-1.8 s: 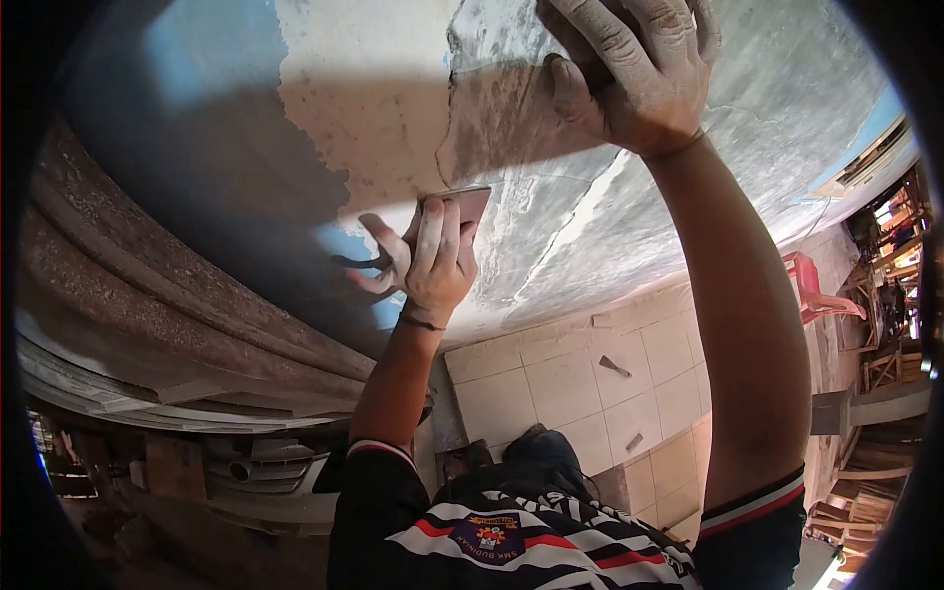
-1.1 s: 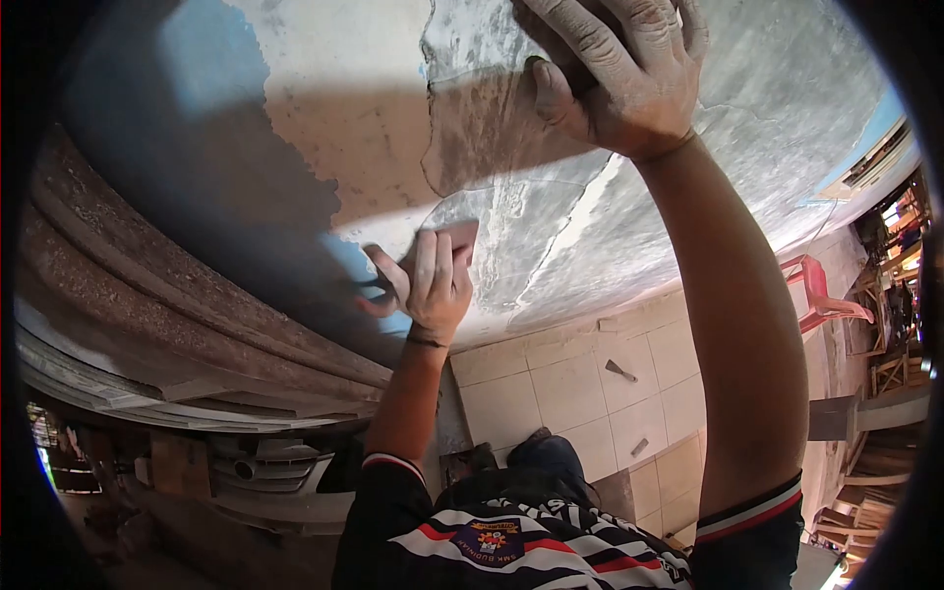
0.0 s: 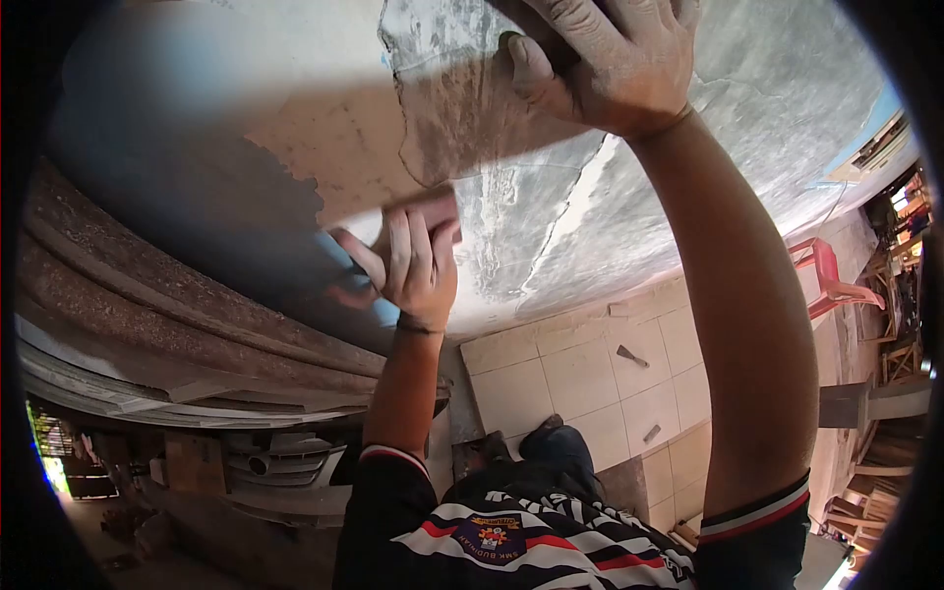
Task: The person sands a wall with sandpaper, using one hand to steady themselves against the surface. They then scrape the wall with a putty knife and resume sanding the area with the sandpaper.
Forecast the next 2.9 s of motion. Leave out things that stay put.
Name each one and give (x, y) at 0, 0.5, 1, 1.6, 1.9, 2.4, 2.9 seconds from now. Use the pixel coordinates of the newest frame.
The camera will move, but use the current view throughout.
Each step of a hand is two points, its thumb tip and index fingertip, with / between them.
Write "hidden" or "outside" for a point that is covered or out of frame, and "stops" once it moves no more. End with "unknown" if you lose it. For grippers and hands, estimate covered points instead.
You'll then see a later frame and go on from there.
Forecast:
brown sandpaper sheet: (428, 214) (428, 240) (427, 250) (435, 245) (424, 244) (438, 247) (446, 241)
left hand: (447, 222)/(417, 206) (443, 246)/(421, 234) (443, 248)/(419, 238) (449, 248)/(427, 238) (440, 241)/(415, 232) (450, 253)/(439, 248) (456, 247)/(445, 237)

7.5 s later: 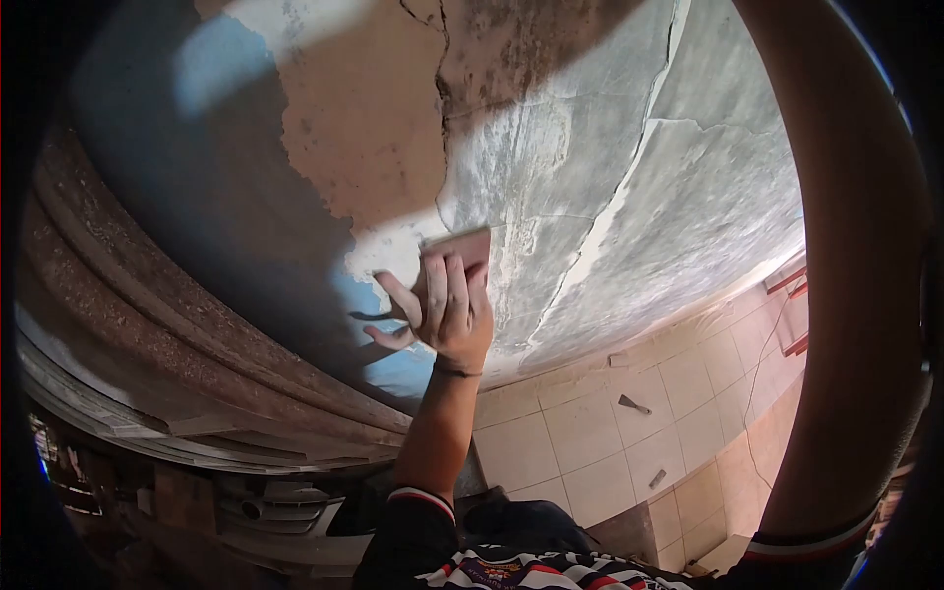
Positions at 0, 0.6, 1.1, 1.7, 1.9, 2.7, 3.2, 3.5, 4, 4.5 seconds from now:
brown sandpaper sheet: (459, 252) (470, 285) (477, 285) (458, 246) (465, 293) (441, 295) (507, 375) (534, 433) (502, 371) (474, 308)
left hand: (470, 276)/(454, 268) (475, 293)/(467, 280) (478, 297)/(475, 284) (475, 269)/(457, 258) (478, 295)/(461, 288) (454, 301)/(410, 294) (507, 395)/(442, 367) (534, 464)/(532, 431) (489, 393)/(483, 358) (465, 311)/(440, 326)

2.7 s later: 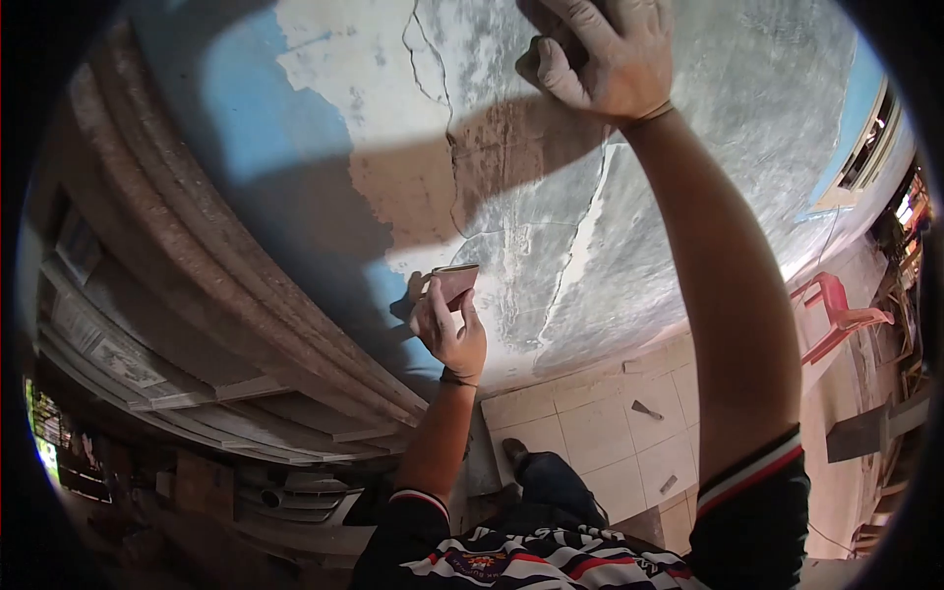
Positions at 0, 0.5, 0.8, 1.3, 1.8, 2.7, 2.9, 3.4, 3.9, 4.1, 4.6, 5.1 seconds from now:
brown sandpaper sheet: (456, 285) (504, 346) (527, 397) (504, 348) (484, 298) (480, 299) (478, 295) (477, 290) (477, 278) (475, 297) (483, 301) (477, 306)
left hand: (467, 291)/(432, 283) (505, 363)/(453, 336) (526, 424)/(523, 391) (492, 363)/(488, 335) (476, 300)/(456, 312) (472, 295)/(451, 316) (472, 293)/(451, 313) (470, 292)/(447, 311) (471, 280)/(447, 306) (472, 292)/(447, 313) (476, 298)/(453, 320) (471, 300)/(448, 321)
right hand: (538, 37)/outside (542, 350)/(540, 318) (538, 406)/(519, 375) (528, 351)/(512, 335) (487, 294)/(497, 294) (488, 288)/(500, 297) (485, 285)/(499, 298) (489, 279)/(500, 292) (485, 265)/(502, 277) (484, 281)/(497, 288) stops

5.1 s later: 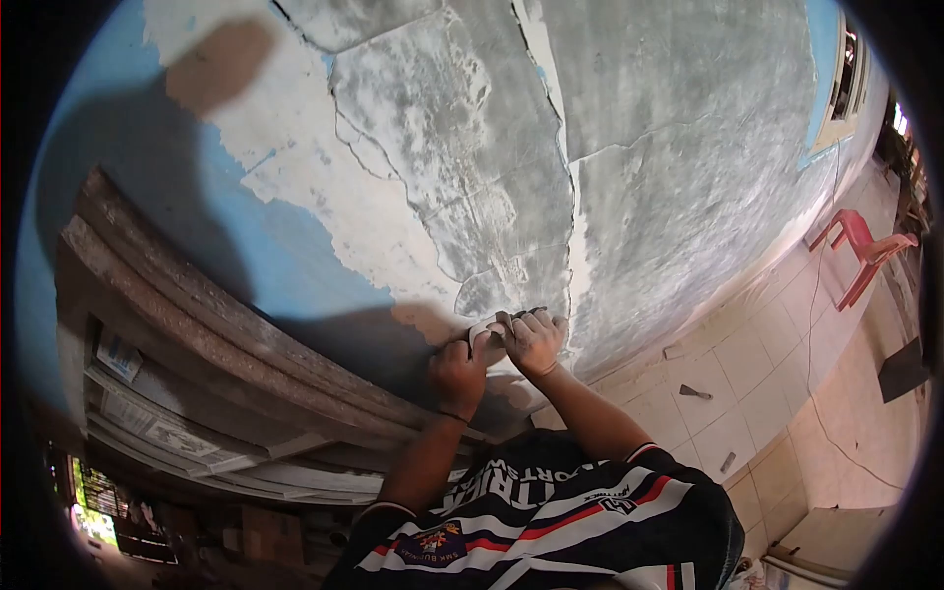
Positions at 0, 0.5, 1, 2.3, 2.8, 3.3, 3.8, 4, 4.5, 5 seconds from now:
brown sandpaper sheet: (491, 336) (494, 331) (485, 324) (487, 328) (487, 327) (457, 301) (435, 286) (452, 309) stops
left hand: (484, 332)/(466, 356) (487, 332)/(469, 355) (477, 321)/(461, 348) (480, 324)/(463, 352) (477, 321)/(458, 347) (441, 298)/(424, 331) (424, 289)/(407, 325) (438, 302)/(422, 334) stops
right hand: (496, 317)/(508, 320) (498, 320)/(513, 326) (490, 308)/(505, 315) (494, 316)/(505, 321) (487, 307)/(502, 311) (454, 281)/(480, 295) (444, 273)/(462, 281) (449, 288)/(474, 300) stops

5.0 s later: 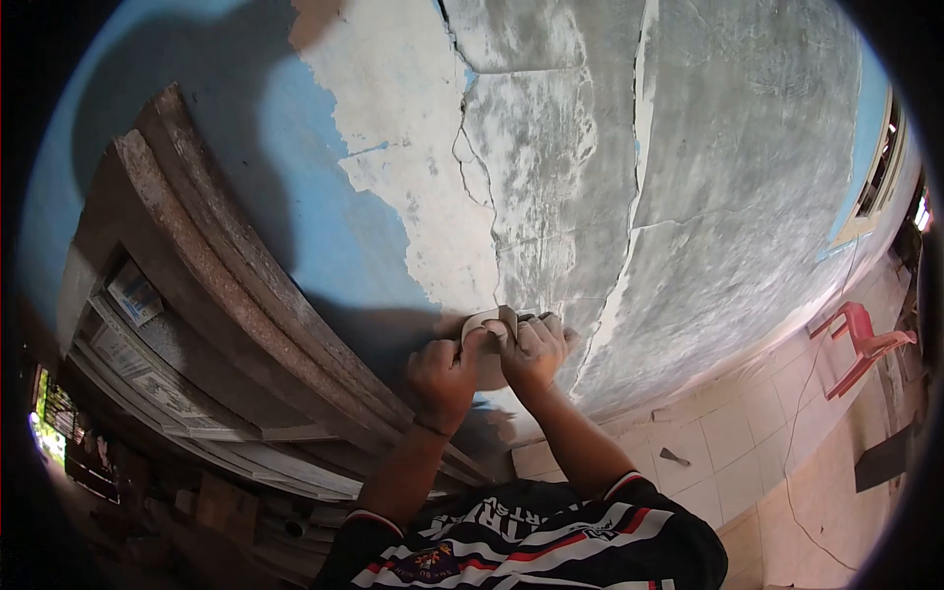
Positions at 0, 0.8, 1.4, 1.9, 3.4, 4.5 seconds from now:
brown sandpaper sheet: (491, 338) (495, 333) (490, 332) (482, 308) (482, 279) (518, 403)
left hand: (478, 332)/(456, 357) (481, 321)/(459, 350) (476, 320)/(454, 349) (470, 301)/(447, 334) (470, 281)/(447, 317) (499, 398)/(479, 409)
right hand: (490, 317)/(512, 333) (495, 312)/(518, 330) (495, 310)/(515, 325) (487, 287)/(514, 312) (490, 269)/(514, 289) (526, 398)/(531, 388)

